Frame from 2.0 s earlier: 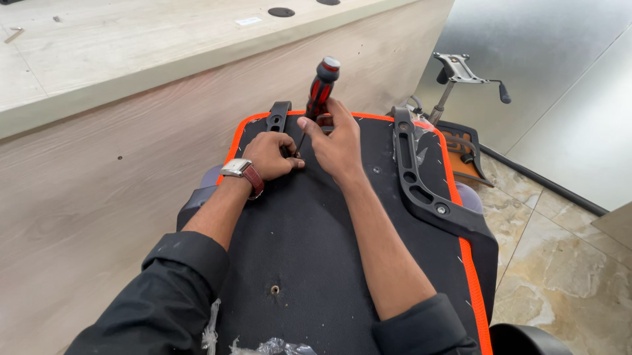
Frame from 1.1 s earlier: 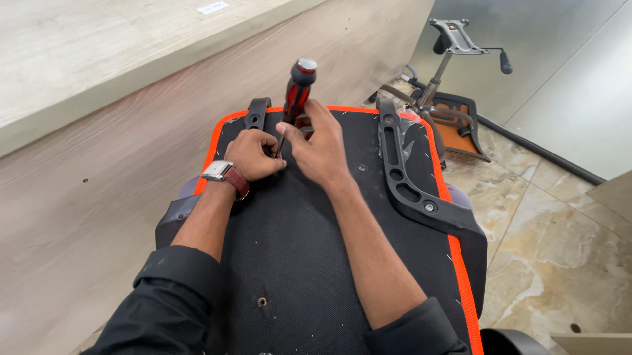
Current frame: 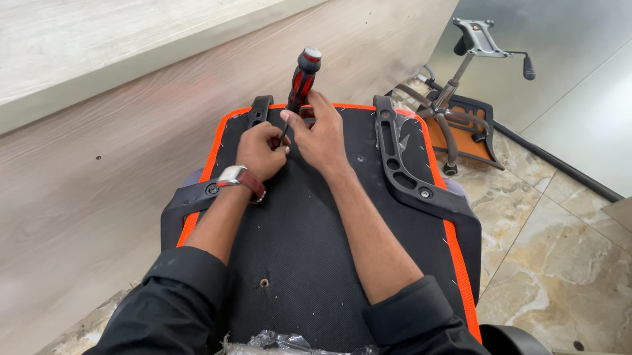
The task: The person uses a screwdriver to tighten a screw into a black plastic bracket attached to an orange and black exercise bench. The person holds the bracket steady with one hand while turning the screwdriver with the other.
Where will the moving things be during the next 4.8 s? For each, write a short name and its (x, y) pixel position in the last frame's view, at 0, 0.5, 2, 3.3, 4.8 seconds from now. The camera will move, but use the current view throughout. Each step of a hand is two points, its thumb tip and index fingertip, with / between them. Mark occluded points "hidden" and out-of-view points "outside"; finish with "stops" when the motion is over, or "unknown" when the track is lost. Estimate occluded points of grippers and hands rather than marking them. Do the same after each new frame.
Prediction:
left hand: (285, 149)/(285, 144) (292, 139)/(292, 140) (272, 157)/(283, 142) (291, 152)/(281, 143) (292, 155)/(288, 149)
right hand: (283, 112)/(295, 100) (283, 117)/(292, 98) (277, 108)/(284, 88) (270, 113)/(284, 100) (278, 115)/(286, 91)

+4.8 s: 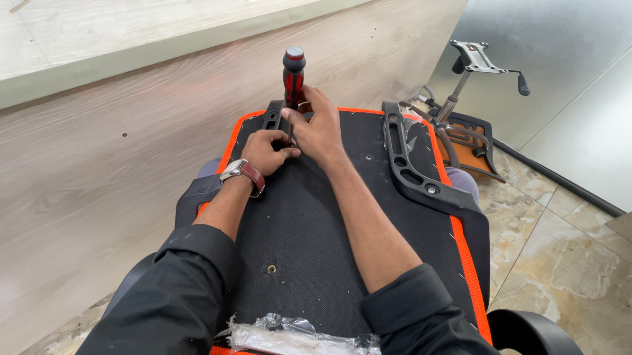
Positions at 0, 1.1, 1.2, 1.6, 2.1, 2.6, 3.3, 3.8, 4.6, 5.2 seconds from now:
right hand: (284, 111)/(293, 89) (289, 106)/(299, 82) (285, 109)/(297, 94) (284, 107)/(296, 88) (284, 110)/(295, 92) (280, 110)/(292, 96) (276, 114)/(291, 102) (282, 110)/(293, 95) (283, 110)/(298, 93) (280, 112)/(293, 98)

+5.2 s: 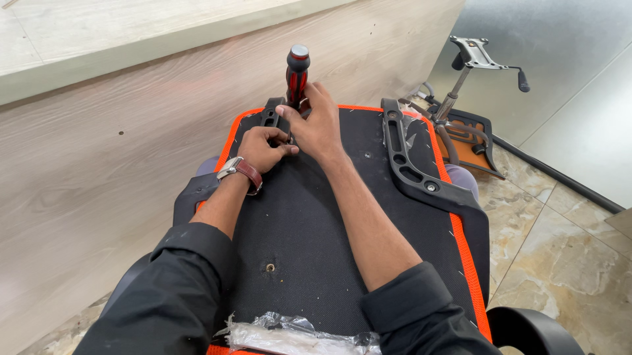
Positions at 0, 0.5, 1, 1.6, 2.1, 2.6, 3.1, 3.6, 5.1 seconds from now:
red and black screwdriver: (295, 88) (296, 85) (280, 86) (281, 124) (306, 99) (313, 87) (319, 83) (308, 82) (306, 84)
left hand: (296, 151)/(290, 144) (292, 146)/(291, 145) (293, 146)/(289, 142) (280, 139)/(282, 134) (288, 140)/(289, 140) (299, 150)/(297, 145) stops
right hand: (278, 109)/(291, 95) (282, 106)/(293, 92) (275, 109)/(284, 90) (258, 132)/(270, 126) (278, 122)/(288, 106) (301, 112)/(310, 81) (304, 97)/(313, 81) (285, 98)/(309, 89) (290, 105)/(302, 87)

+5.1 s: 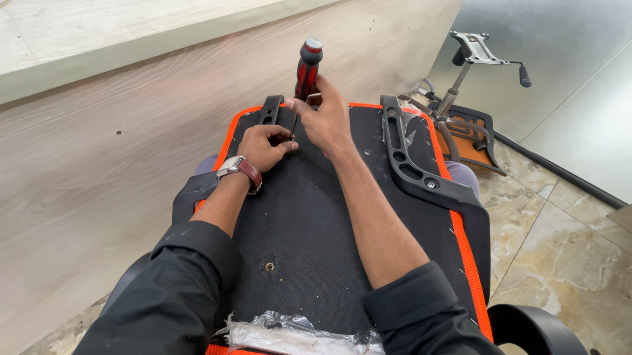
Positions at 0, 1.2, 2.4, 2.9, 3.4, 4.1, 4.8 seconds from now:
right hand: (289, 102)/(301, 84) (285, 103)/(300, 88) (297, 103)/(303, 68) (286, 102)/(300, 79) (283, 104)/(298, 83) (290, 102)/(294, 76) (284, 103)/(296, 86)

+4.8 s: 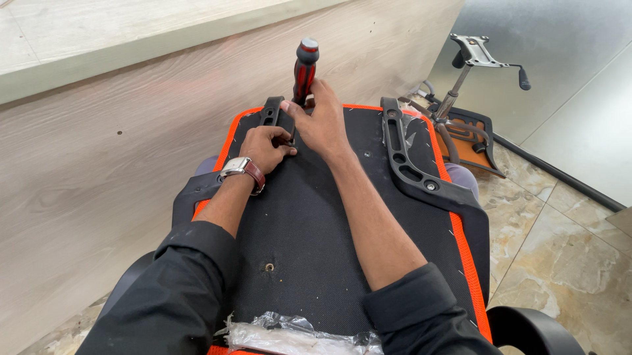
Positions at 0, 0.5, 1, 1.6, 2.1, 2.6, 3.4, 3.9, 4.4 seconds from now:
red and black screwdriver: (303, 81) (300, 80) (294, 83) (296, 79) (296, 81) (299, 84) (302, 82) (296, 91) (321, 80)
left hand: (294, 151)/(292, 142) (292, 149)/(292, 144) (296, 151)/(292, 145) (299, 154)/(292, 145) (292, 148)/(292, 142) (295, 150)/(291, 145) (297, 145)/(295, 144) (299, 157)/(297, 143) (286, 139)/(293, 134)
right hand: (284, 103)/(296, 87) (284, 103)/(297, 86) (285, 108)/(292, 81) (291, 103)/(297, 71) (287, 104)/(291, 74) (278, 103)/(295, 90) (293, 105)/(297, 75) (283, 110)/(300, 100) (302, 93)/(316, 84)

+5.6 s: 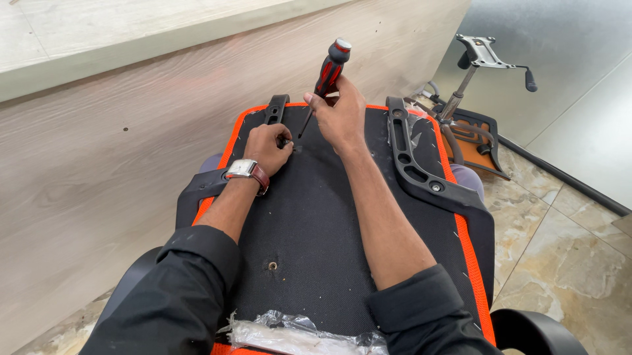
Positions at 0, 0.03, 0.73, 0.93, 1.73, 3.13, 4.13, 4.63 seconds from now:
red and black screwdriver: (326, 82) (326, 82) (325, 77) (323, 77) (322, 78) (318, 78) (312, 80) (312, 82)
right hand: (307, 94)/(322, 85) (307, 94)/(322, 84) (306, 92)/(320, 84) (303, 92)/(316, 85) (302, 94)/(315, 86) (295, 91)/(316, 92) (288, 99)/(308, 85) (292, 99)/(307, 87)

